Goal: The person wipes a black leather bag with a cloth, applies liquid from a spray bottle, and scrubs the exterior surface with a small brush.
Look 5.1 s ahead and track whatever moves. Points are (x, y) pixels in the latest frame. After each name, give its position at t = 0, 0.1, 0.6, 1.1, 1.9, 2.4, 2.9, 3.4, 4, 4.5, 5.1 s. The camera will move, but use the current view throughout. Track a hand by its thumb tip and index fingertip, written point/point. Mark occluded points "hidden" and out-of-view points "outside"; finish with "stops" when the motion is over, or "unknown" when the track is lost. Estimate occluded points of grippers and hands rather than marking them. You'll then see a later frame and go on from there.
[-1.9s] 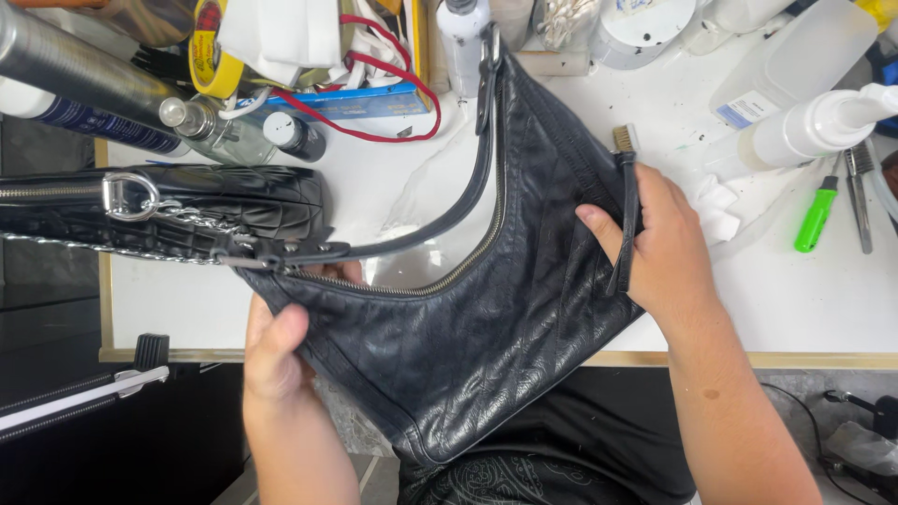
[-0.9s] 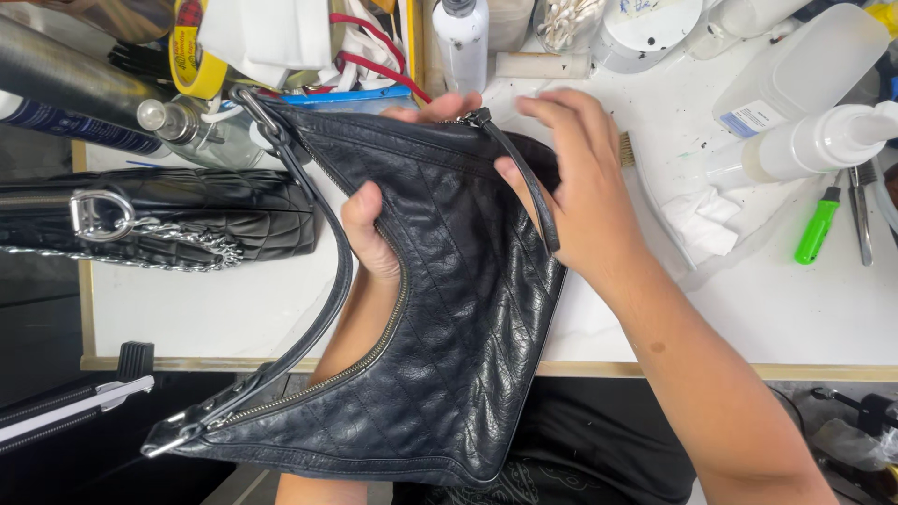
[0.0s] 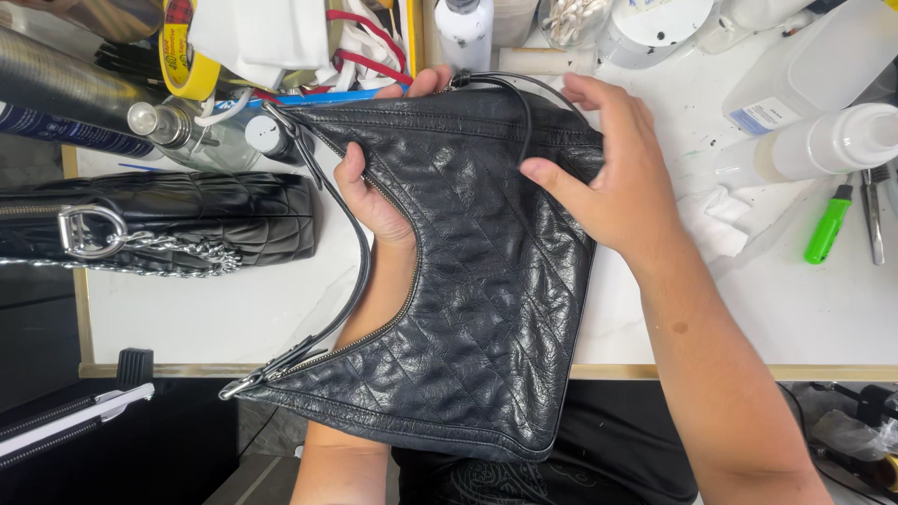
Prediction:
black leather shoulder bag: (484, 281) (481, 281) (486, 281) (494, 281) (503, 226) (494, 241) (483, 282) (486, 285) (466, 317) (410, 327) (427, 320)
white foam pump bottle: (807, 149) (807, 149) (807, 149) (807, 149) (807, 149) (807, 149) (807, 149) (847, 188) (451, 176) (469, 180) (465, 183)
left hand: (354, 143)/(400, 93) (347, 147)/(396, 94) (355, 143)/(401, 100) (363, 140)/(406, 90) (396, 142)/(444, 109) (377, 150)/(422, 107) (319, 164)/(389, 106) (306, 168)/(384, 101) (347, 196)/(366, 161) (281, 196)/(330, 145) (300, 195)/(343, 145)
right hand: (533, 168)/(579, 85) (513, 150)/(555, 68) (554, 121)/(537, 92) (594, 119)/(627, 79) (520, 388)/(542, 326) (554, 369)/(576, 296) (797, 233)/outside (796, 201)/outside (444, 223)/(342, 150) (460, 224)/(362, 151) (453, 225)/(368, 157)

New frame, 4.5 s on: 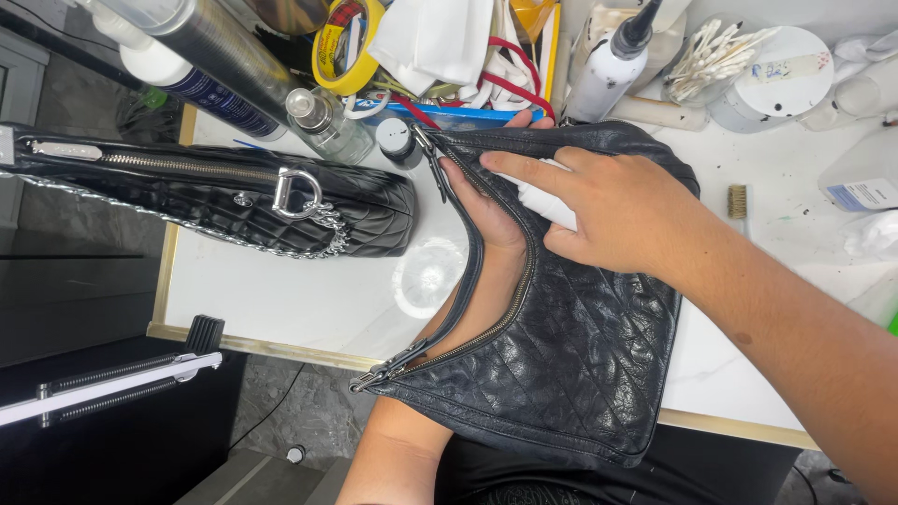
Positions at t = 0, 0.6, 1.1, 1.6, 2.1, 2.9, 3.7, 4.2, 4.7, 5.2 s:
black leather shoulder bag: (578, 309) (579, 308) (573, 296) (569, 290) (572, 289) (567, 293) (566, 291) (574, 294) stops
white foam pump bottle: (554, 199) (551, 202) (620, 220) (665, 239) (689, 241) (686, 289) (677, 305) (596, 305) (601, 296) (588, 299)
left hand: (485, 171)/(531, 135) (486, 175)/(528, 139) (427, 154)/(513, 114) (427, 151)/(509, 114) (430, 152)/(511, 117) (433, 148)/(513, 114) (438, 147)/(514, 120) (471, 202)/(461, 162) (497, 165)/(488, 132) (474, 156)/(492, 126)
right hand: (565, 234)/(493, 153) (560, 235)/(501, 159) (622, 253)/(573, 172) (659, 265)/(624, 183) (685, 272)/(645, 190) (682, 313)/(644, 239) (671, 334)/(620, 262) (600, 340)/(536, 266) (604, 328)/(539, 257) (590, 328)/(527, 262)

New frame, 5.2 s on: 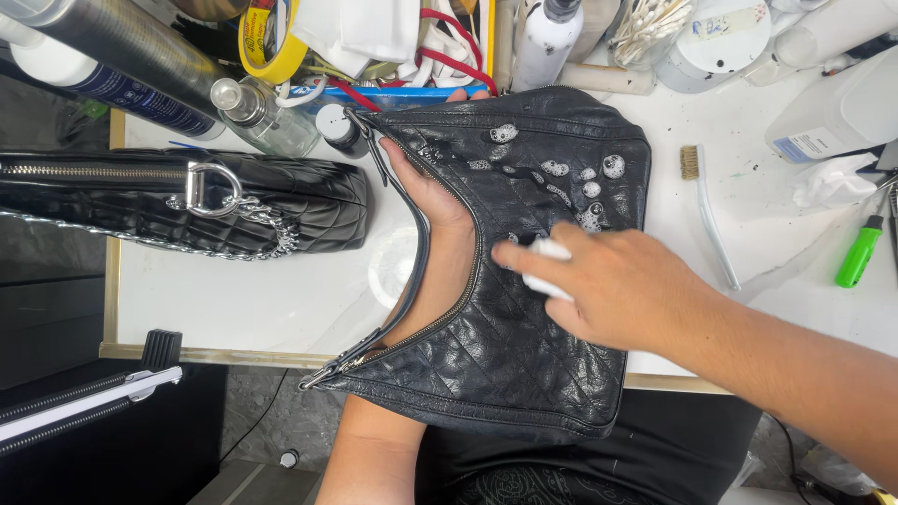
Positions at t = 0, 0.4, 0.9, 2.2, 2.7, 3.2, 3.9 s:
white foam pump bottle: (556, 274) (557, 232) (837, 97) (803, 108) stops
small white brush: (709, 217) (709, 217) (709, 217) (708, 211) (667, 252) (689, 256) (692, 329)
right hand: (557, 303)/(487, 241) (557, 263)/(494, 193) (779, 129)/(887, 52) (717, 235)/(727, 224) (676, 258)/(685, 254) (699, 265)/(704, 264) (694, 332)/(699, 328)

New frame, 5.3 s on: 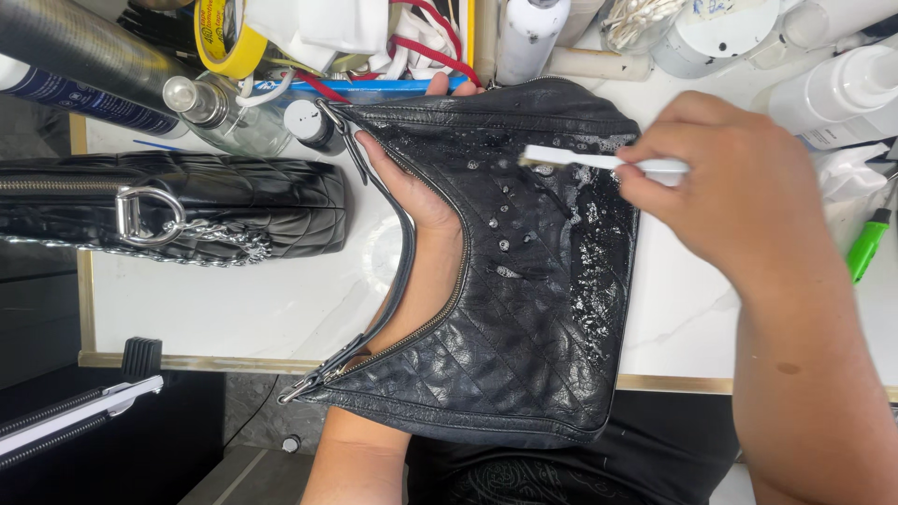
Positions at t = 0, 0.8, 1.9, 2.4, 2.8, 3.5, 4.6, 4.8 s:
black leather shoulder bag: (522, 267) (542, 256) (536, 267) (536, 261) (541, 255) (539, 268) (526, 281) (528, 280)
small white brush: (603, 163) (683, 162) (580, 267) (569, 213) (679, 169) (627, 286) (664, 459) (673, 402)
left hand: (425, 142)/(438, 97) (438, 147)/(474, 99) (415, 131)/(464, 91) (414, 128)/(466, 85) (417, 125)/(473, 86) (413, 125)/(472, 84) (376, 140)/(432, 97) (372, 140)/(429, 99)
right hand: (622, 175)/(633, 168) (692, 169)/(703, 162) (594, 279)/(607, 283) (586, 224)/(594, 216) (687, 195)/(697, 189) (644, 299)/(651, 299) (677, 486)/(681, 468) (692, 424)/(695, 410)

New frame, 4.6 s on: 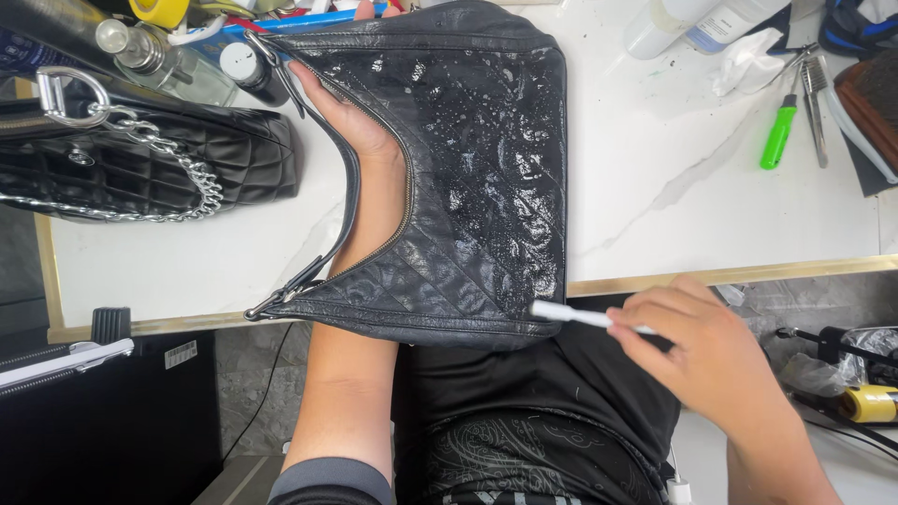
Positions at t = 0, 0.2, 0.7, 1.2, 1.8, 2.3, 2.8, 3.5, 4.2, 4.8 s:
small white brush: (600, 320) (606, 270) (561, 215) (557, 324) (392, 295) (342, 296) (360, 302) (363, 309) (449, 256) (471, 131)
left hand: (305, 54)/(355, 11) (302, 58)/(353, 15) (300, 60)/(353, 17) (304, 71)/(355, 30) (303, 81)/(356, 39) (306, 74)/(368, 36) (310, 77)/(368, 37) (307, 74)/(362, 36) (304, 74)/(357, 33) (303, 67)/(354, 21)
right hand: (613, 341)/(615, 324) (624, 287)/(625, 273) (575, 243)/(563, 218) (582, 349)/(565, 325) (426, 302)/(397, 289) (380, 304)/(348, 291) (395, 314)/(370, 298) (408, 336)/(373, 308) (479, 283)/(459, 266) (498, 149)/(483, 134)

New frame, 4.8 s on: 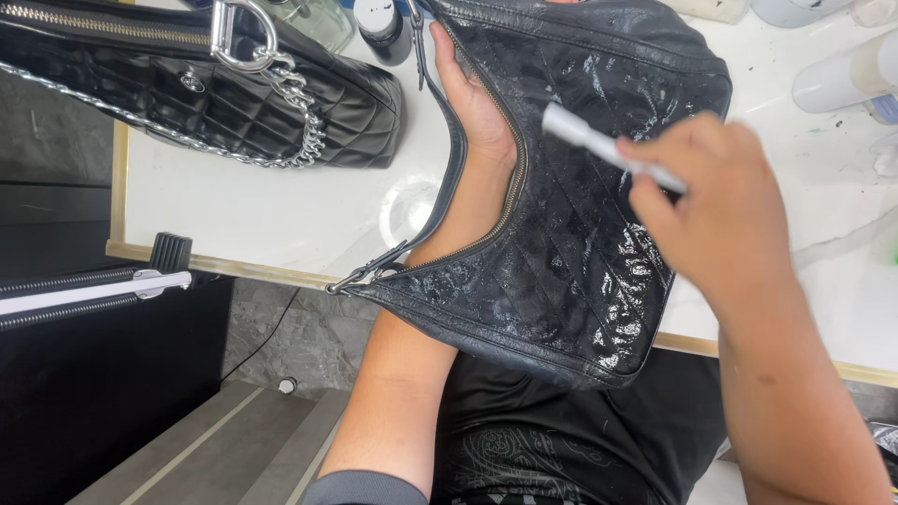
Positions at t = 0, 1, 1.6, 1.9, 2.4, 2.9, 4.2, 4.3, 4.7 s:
small white brush: (615, 151) (605, 179) (605, 224) (600, 133) (620, 301) (680, 254) (594, 251) (540, 338) (642, 143)
left hand: (434, 32)/outside (430, 23)/outside (428, 20)/outside (427, 21)/outside (448, 8)/outside (434, 12)/outside (426, 29)/outside stops
right hand: (640, 178)/(629, 158) (647, 199)/(627, 179) (632, 248)/(616, 227) (622, 159)/(615, 128) (646, 348)/(630, 307) (698, 289)/(697, 273) (604, 282)/(602, 272) (553, 363)/(557, 356) (640, 174)/(647, 179)

